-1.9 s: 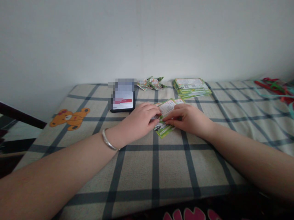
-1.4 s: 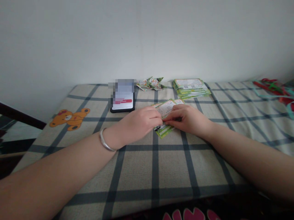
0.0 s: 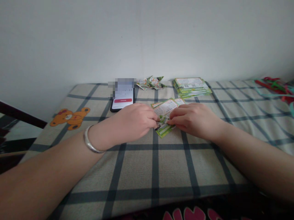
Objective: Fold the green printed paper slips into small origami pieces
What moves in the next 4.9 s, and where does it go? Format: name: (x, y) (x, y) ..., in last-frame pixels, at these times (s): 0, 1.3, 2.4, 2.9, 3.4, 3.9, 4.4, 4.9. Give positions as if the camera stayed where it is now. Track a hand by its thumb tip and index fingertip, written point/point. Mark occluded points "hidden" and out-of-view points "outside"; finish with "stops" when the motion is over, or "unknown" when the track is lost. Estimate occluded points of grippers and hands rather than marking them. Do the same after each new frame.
left hand: (152, 125)/(157, 130) (152, 125)/(154, 132) (158, 125)/(158, 123) (157, 119)/(160, 117) (157, 118)/(161, 117) (157, 117)/(161, 115) (157, 115)/(162, 114) (158, 114)/(160, 113)
right hand: (175, 124)/(170, 125) (178, 122)/(172, 125) (168, 121)/(166, 119) (169, 121)/(165, 119) (168, 121)/(163, 121) (168, 121)/(165, 122) (168, 122)/(167, 121) (169, 121)/(168, 118)

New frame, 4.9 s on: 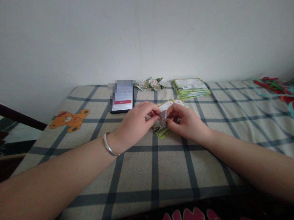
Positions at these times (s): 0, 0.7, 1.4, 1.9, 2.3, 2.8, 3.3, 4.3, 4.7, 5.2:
small folded paper triangle: (162, 119) (160, 117) (163, 118) (165, 120) (191, 191) stops
left hand: (157, 116)/(159, 115) (159, 121)/(161, 115) (160, 122)/(164, 113) (159, 121)/(161, 119) (157, 120)/(160, 121) (155, 117)/(157, 115) (161, 130)/(161, 110) (163, 130)/(163, 115) (160, 123)/(160, 122) (164, 126)/(159, 127)
right hand: (168, 123)/(167, 120) (166, 121)/(168, 120) (170, 120)/(169, 117) (171, 116)/(167, 116) (171, 117)/(166, 117) (169, 114)/(166, 114) (171, 116)/(169, 103) (177, 118)/(175, 120) (180, 116)/(176, 119) (175, 127)/(171, 125)

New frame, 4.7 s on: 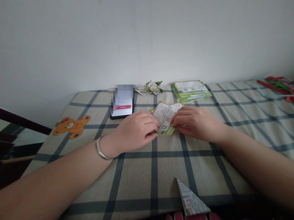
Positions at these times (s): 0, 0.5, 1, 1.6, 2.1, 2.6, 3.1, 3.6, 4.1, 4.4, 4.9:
green and orange printed paper slip: (164, 120) (160, 123) (163, 129) (167, 127) (167, 127) (168, 126) (168, 125) (167, 126) (167, 127) (167, 128) (167, 130)
left hand: (158, 133)/(158, 132) (161, 136)/(156, 137) (156, 130)/(158, 120) (157, 131)/(160, 123) (155, 126)/(162, 122) (156, 131)/(164, 128) (158, 133)/(162, 130) (159, 134)/(161, 125) (150, 127)/(152, 123) (151, 125)/(151, 124) (155, 131)/(151, 125)
right hand: (177, 126)/(174, 129) (172, 138)/(168, 135) (179, 138)/(178, 140) (185, 136)/(182, 141) (175, 127)/(179, 129) (176, 122)/(180, 126) (173, 119)/(176, 122) (168, 123)/(171, 118) (166, 125)/(172, 120) (168, 125)/(172, 122) (165, 126)/(170, 121)

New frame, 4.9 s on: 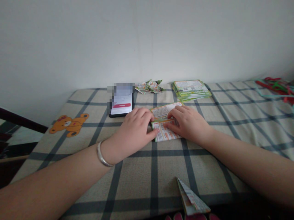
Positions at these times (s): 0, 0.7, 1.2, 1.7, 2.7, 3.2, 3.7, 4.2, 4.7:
green and orange printed paper slip: (167, 128) (167, 129) (169, 129) (169, 125) (164, 122) (164, 120) (164, 120) (161, 120) (160, 122)
left hand: (156, 129)/(152, 122) (157, 129)/(152, 124) (155, 123)/(155, 121) (158, 119)/(160, 117) (152, 113)/(154, 109) (152, 112)/(151, 109) (153, 113)/(150, 110) (151, 112)/(149, 109) (150, 112)/(149, 111)
right hand: (166, 124)/(171, 119) (164, 126)/(169, 120) (166, 124)/(170, 122) (169, 120)/(169, 118) (168, 119)/(169, 111) (170, 116)/(170, 109) (174, 113)/(168, 109) (171, 114)/(167, 108) (171, 115)/(167, 113)

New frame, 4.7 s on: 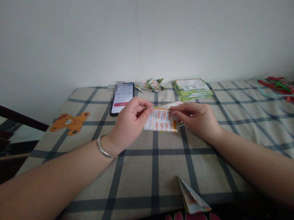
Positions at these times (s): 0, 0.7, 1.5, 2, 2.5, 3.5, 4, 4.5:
green and orange printed paper slip: (161, 120) (160, 125) (165, 117) (166, 116) (164, 116) (165, 117) (165, 120) (165, 121)
left hand: (152, 110)/(151, 108) (156, 115)/(159, 112) (153, 111)/(154, 105) (152, 110)/(154, 105) (149, 109)/(152, 105) (151, 112)/(154, 109) (150, 115)/(152, 116) (152, 116)/(153, 114)
right hand: (173, 113)/(169, 110) (172, 114)/(168, 111) (175, 109)/(174, 105) (176, 108)/(175, 105) (173, 110)/(173, 105) (171, 111)/(172, 106) (173, 113)/(171, 114) (172, 114)/(169, 114)

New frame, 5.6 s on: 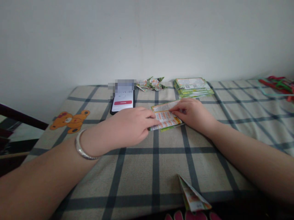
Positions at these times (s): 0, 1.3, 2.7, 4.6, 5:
left hand: (149, 127)/(160, 124) (149, 136)/(159, 130) (147, 132)/(161, 131) (145, 129)/(151, 137) (146, 129)/(149, 137)
right hand: (174, 111)/(170, 111) (169, 130)/(162, 130) (172, 134)/(168, 134) unknown

